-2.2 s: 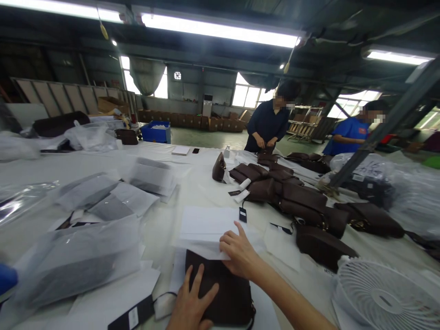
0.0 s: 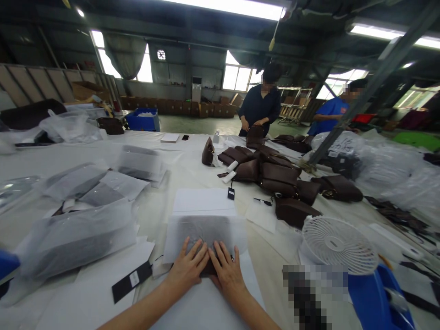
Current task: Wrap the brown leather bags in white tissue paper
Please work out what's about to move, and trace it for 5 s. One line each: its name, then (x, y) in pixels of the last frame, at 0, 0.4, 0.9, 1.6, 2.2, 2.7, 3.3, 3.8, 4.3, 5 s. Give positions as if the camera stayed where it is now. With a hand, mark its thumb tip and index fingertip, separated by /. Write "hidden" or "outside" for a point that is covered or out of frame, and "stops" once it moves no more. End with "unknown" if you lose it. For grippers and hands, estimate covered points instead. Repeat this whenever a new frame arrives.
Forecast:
white tissue paper sheet: (206, 242) (206, 251) (205, 252) (203, 250) (204, 244) (205, 248) (203, 250) (203, 253) (203, 252) (198, 253)
left hand: (203, 275)/(211, 252) (199, 265)/(208, 252) (196, 277)/(208, 253) (198, 270)/(209, 260) (201, 268)/(211, 258) (198, 266)/(208, 256) (194, 279)/(204, 248) (193, 277)/(201, 251) (192, 274)/(201, 250) (194, 264)/(199, 249)
right hand: (213, 269)/(208, 249) (222, 281)/(217, 279) (229, 278)/(230, 260) (235, 280)/(233, 261) (278, 226)/(281, 220) (258, 247)/(254, 238) (226, 326)/(217, 302) outside/(212, 303) outside (220, 299)/(217, 301)

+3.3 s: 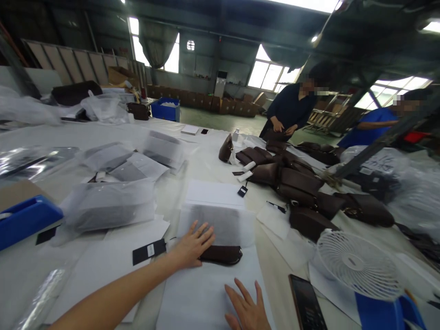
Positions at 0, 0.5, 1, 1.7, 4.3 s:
white tissue paper sheet: (215, 240) (214, 242) (214, 242) (212, 241) (222, 233)
left hand: (203, 264)/(216, 238) (202, 261)/(213, 240) (201, 259)/(213, 239) (208, 249)/(212, 238) (210, 237)/(209, 229)
right hand: (230, 312)/(224, 288) outside/(218, 288) (227, 328)/(219, 318) (229, 286)/(225, 288) (236, 227)/(236, 230)

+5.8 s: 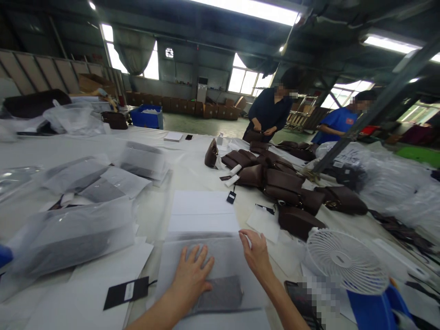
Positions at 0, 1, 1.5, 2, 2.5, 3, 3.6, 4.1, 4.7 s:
left hand: (211, 287)/(215, 258) (199, 280)/(209, 265) (200, 280)/(208, 265) (206, 284)/(217, 259) (210, 288)/(217, 262) (214, 290)/(217, 261) (200, 282)/(203, 250) (195, 280)/(196, 256) (198, 285)/(198, 256)
right hand: (241, 235)/(239, 235) outside outside outside (231, 247)/(232, 252) (221, 235)/(221, 225) (217, 255)/(215, 240) (388, 325)/(408, 316) outside

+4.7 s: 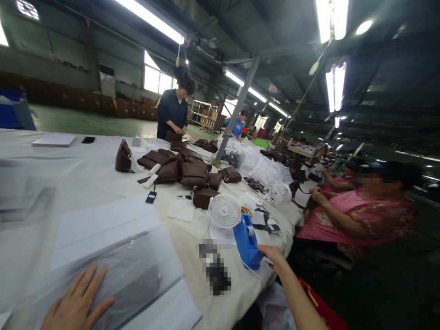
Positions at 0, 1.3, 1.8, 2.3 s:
left hand: (107, 295)/(106, 267) (111, 290)/(109, 258) (120, 284)/(110, 255) (123, 282)/(110, 254)

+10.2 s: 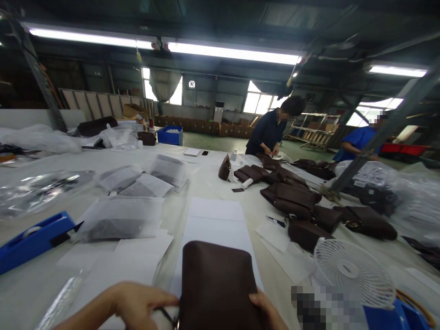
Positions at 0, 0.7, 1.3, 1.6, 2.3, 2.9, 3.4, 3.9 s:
brown leather bag with black tag: (218, 286) (219, 248) (218, 252) (218, 250) (220, 247) (220, 245) (219, 242) (219, 240)
white tissue paper sheet: (217, 237) (217, 237) (217, 237) (217, 237) (217, 237) (217, 237) (211, 209) (206, 194)
left hand: outside/(183, 301) (198, 281)/(200, 235) (204, 279)/(217, 248) (211, 273)/(222, 251) (215, 275)/(223, 247) (214, 261)/(223, 249) unknown
right hand: (249, 285)/(240, 277) (240, 245)/(243, 241) (244, 250)/(246, 244) (290, 246)/(295, 242) (262, 229)/(259, 225) (230, 209)/(226, 202) (225, 201)/(220, 202) (226, 194)/(225, 195)

